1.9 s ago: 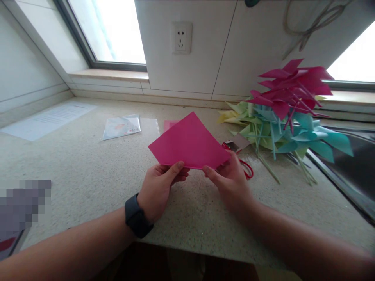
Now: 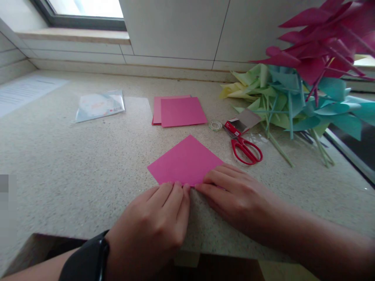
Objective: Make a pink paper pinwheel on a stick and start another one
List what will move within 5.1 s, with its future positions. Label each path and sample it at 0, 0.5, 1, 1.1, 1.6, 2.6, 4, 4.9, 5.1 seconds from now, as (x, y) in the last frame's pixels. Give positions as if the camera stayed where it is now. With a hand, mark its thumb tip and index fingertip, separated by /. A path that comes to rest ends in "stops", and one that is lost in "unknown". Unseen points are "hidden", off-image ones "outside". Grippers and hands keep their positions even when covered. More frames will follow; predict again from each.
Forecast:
pink paper sheet rolled into a stick: (187, 162) (189, 162) (189, 163) (191, 162) (190, 162) (192, 159) (191, 161) (206, 203) (206, 202)
left hand: (175, 208)/(186, 200) (176, 197)/(186, 194) (182, 194)/(183, 199) (183, 195)/(184, 198) (184, 211)/(191, 194) (201, 220)/(201, 186) (214, 233)/(199, 191) (201, 269)/(211, 237) (200, 265)/(212, 233)
right hand: (204, 194)/(202, 197) (204, 189)/(197, 190) (202, 192)/(197, 197) (203, 194)/(203, 201) (205, 200)/(204, 199) (205, 200)/(198, 183) (205, 183)/(204, 184) (218, 270)/(212, 236) (219, 270)/(212, 233)

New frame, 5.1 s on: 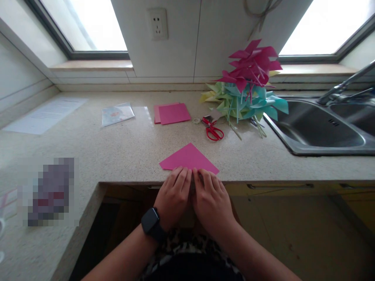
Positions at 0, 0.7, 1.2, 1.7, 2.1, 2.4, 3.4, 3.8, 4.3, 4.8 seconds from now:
pink paper sheet rolled into a stick: (190, 158) (189, 156) (190, 155) (189, 152) (189, 151) (190, 149) stops
left hand: (188, 187)/(193, 172) (186, 183)/(191, 168) (187, 180)/(191, 164) (188, 178)/(192, 161) (189, 180)/(192, 158) (188, 179)/(192, 155) (198, 192)/(193, 147) (197, 189)/(192, 147) (192, 174)/(192, 145) (192, 167)/(193, 142)
right hand: (197, 187)/(193, 172) (194, 186)/(194, 165) (193, 187)/(195, 162) (194, 187)/(195, 158) (194, 186)/(195, 155) (191, 186)/(195, 152) (191, 181)/(194, 146) (195, 183)/(194, 149) (192, 175)/(194, 152) (192, 169)/(193, 148)

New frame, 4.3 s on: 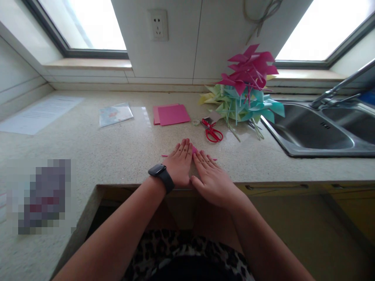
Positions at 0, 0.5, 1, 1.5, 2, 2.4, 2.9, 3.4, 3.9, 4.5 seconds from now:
pink paper sheet rolled into a stick: (193, 152) (193, 152) (193, 151) (192, 148) (192, 146) (193, 150) (192, 148) (191, 157) (199, 188) (192, 199)
left hand: (192, 175)/(192, 147) (192, 169)/(192, 143) (192, 160)/(192, 138) (194, 156)/(191, 132) (194, 155)/(193, 132) (194, 161)/(192, 145) (191, 156)/(191, 154) (187, 158)/(189, 160) (200, 195)/(198, 197) (198, 206)/(196, 202)
right hand: (193, 177)/(194, 154) (192, 171)/(193, 150) (192, 163)/(194, 145) (190, 156)/(195, 140) (189, 153)/(195, 137) (188, 154)/(194, 138) (192, 154)/(194, 137) (222, 162)/(222, 140) (194, 195)/(197, 194) (190, 200)/(190, 198)

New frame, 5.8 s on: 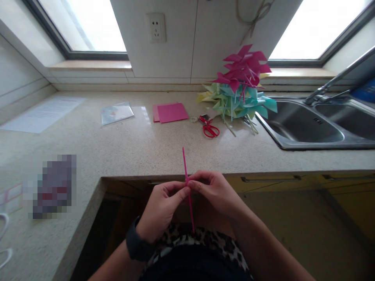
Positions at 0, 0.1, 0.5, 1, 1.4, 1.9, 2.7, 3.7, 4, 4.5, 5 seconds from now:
pink paper sheet rolled into a stick: (188, 186) (188, 185) (191, 175) (184, 149) (174, 136) (172, 135) stops
small clear tape roll: (193, 119) (193, 119) (193, 119) (193, 119) (190, 119) (185, 120) (174, 130) stops
left hand: (193, 189)/(195, 185) (194, 187)/(196, 184) (196, 175)/(199, 176) (188, 147)/(188, 152) (177, 134)/(177, 138) (174, 134)/(175, 136) (172, 135)/(175, 135) (169, 133)/(171, 132) (171, 133)/(173, 133) stops
right hand: (186, 183)/(184, 182) (187, 182)/(185, 181) (191, 170)/(187, 171) (203, 130)/(200, 129) (190, 122)/(191, 117) (187, 124)/(185, 124) (179, 137)/(173, 130) (178, 137)/(177, 131) (178, 138)/(178, 134) stops

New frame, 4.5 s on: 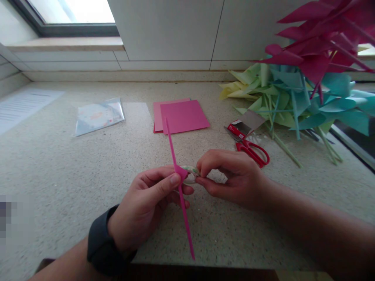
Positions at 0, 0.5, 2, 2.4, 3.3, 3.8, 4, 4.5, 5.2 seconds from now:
pink paper sheet rolled into a stick: (180, 178) (182, 179) (182, 179) (183, 180) (183, 180) (183, 180) (185, 180) (185, 182) (173, 172)
small clear tape roll: (189, 175) (191, 172) (192, 177) (193, 179) (193, 178) (195, 180) (196, 182) (196, 183) (186, 172)
left hand: (185, 177)/(186, 175) (186, 177)/(189, 177) (186, 178)/(192, 176) (186, 178)/(191, 177) (187, 179)/(191, 179) (188, 178)/(192, 178) (190, 180)/(194, 179) (192, 180)/(194, 180) (179, 168)/(182, 167)
right hand: (199, 182)/(202, 182) (201, 178)/(202, 177) (199, 183)/(204, 183) (196, 184)/(203, 174) (196, 183)/(206, 176) (200, 177)/(198, 167) (202, 176)/(199, 174) (206, 177)/(207, 179) (198, 179)/(202, 163)

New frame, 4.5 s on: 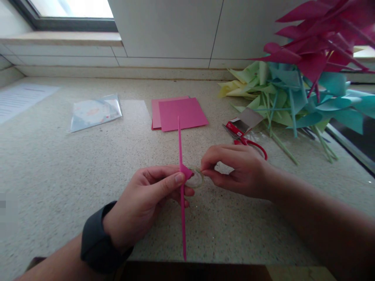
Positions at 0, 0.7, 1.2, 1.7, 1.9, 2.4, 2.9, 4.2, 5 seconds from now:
pink paper sheet rolled into a stick: (183, 177) (171, 167) (175, 170) (180, 171) (181, 171) (180, 171) (180, 173) (186, 173) (186, 173)
small clear tape roll: (195, 178) (185, 166) (201, 151) (208, 157) (210, 160) (217, 167) (202, 171) (210, 165) (211, 161)
left hand: (190, 175)/(192, 176) (177, 164)/(180, 162) (180, 166)/(182, 165) (185, 170)/(187, 175) (185, 171)/(188, 176) (184, 172)/(188, 175) (186, 174)/(188, 179) (194, 182)/(195, 178) (195, 186)/(188, 160)
right hand: (204, 173)/(205, 175) (196, 174)/(200, 158) (207, 154)/(210, 149) (204, 174)/(191, 173) (203, 174)/(188, 173) (201, 174)/(184, 170) (200, 178)/(191, 170) (188, 171)/(192, 173) (188, 166)/(186, 157)

